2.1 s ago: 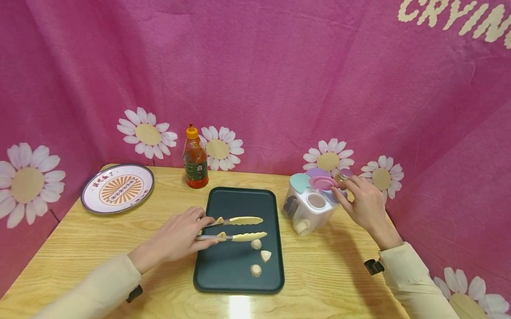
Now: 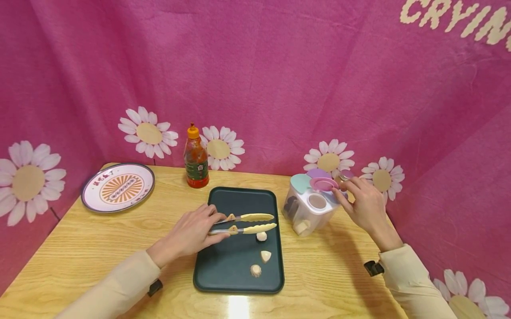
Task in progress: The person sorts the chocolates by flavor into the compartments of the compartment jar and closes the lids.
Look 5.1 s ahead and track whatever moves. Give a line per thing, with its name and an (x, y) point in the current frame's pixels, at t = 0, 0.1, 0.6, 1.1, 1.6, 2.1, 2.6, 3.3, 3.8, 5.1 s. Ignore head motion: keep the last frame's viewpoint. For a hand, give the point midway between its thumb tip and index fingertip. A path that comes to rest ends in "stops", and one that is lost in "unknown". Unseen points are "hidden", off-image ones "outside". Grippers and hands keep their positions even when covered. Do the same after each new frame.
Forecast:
metal tongs with cream tips: (233, 224) (232, 227) (230, 235) (244, 217) (275, 199) (283, 195) (275, 195) (233, 219) (225, 241) (231, 245)
round white chocolate: (262, 236) (262, 236) (261, 235) (277, 216) (309, 199) (316, 195) hidden hidden hidden hidden
left hand: (231, 225) (231, 227) (229, 235) (241, 218) (271, 200) (278, 197) (270, 198) (232, 219) (225, 240) (230, 243)

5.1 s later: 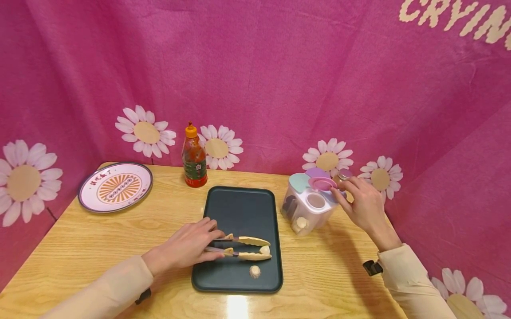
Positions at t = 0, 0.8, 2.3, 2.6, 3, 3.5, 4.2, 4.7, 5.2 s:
metal tongs with cream tips: (230, 245) (249, 208) (268, 201) (251, 208) (229, 228) (218, 252) (215, 263) (215, 262) (228, 237)
triangular white chocolate: (265, 250) (290, 208) hidden hidden hidden hidden hidden hidden hidden
round white chocolate: (255, 271) (255, 271) (255, 271) (255, 271) (255, 271) (255, 271) (255, 271) (255, 267) (270, 239)
left hand: (229, 243) (246, 209) (264, 203) (248, 210) (227, 228) (219, 250) (215, 261) (215, 261) (227, 237)

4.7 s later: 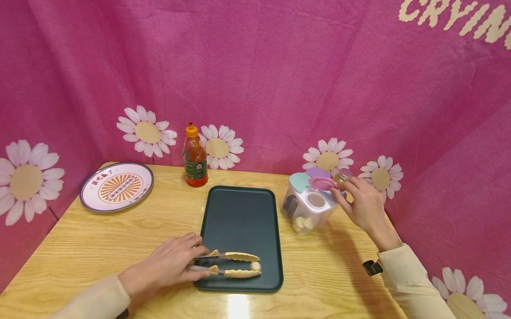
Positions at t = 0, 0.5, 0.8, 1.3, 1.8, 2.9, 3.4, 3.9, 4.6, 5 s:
metal tongs with cream tips: (216, 261) (229, 237) (240, 215) (266, 197) (279, 193) (235, 201) (196, 209) (158, 217) (156, 224) (155, 224)
round white chocolate: (255, 266) (270, 238) (282, 213) (308, 193) (319, 193) hidden hidden hidden hidden hidden
left hand: (216, 260) (228, 236) (238, 217) (262, 199) (274, 197) (233, 203) (193, 212) (162, 217) (154, 231) (153, 231)

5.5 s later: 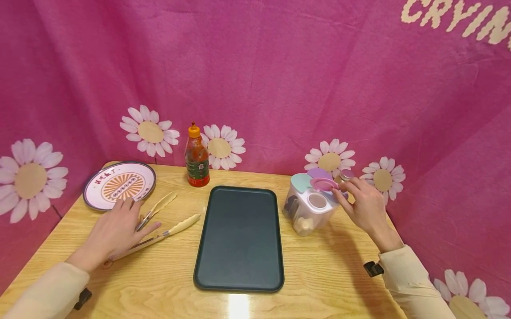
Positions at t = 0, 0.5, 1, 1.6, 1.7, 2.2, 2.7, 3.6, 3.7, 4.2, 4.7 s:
pink flip lid of the compartment jar: (324, 184) (324, 184) (325, 184) (324, 184) (324, 185) (323, 186) (322, 192) (318, 199) stops
left hand: (159, 214) (209, 197) (263, 194) (303, 187) (307, 186) (319, 185) (318, 191) (312, 203) stops
right hand: (336, 189) (336, 190) (336, 190) (336, 191) (336, 191) (336, 191) (329, 194) (323, 204) stops

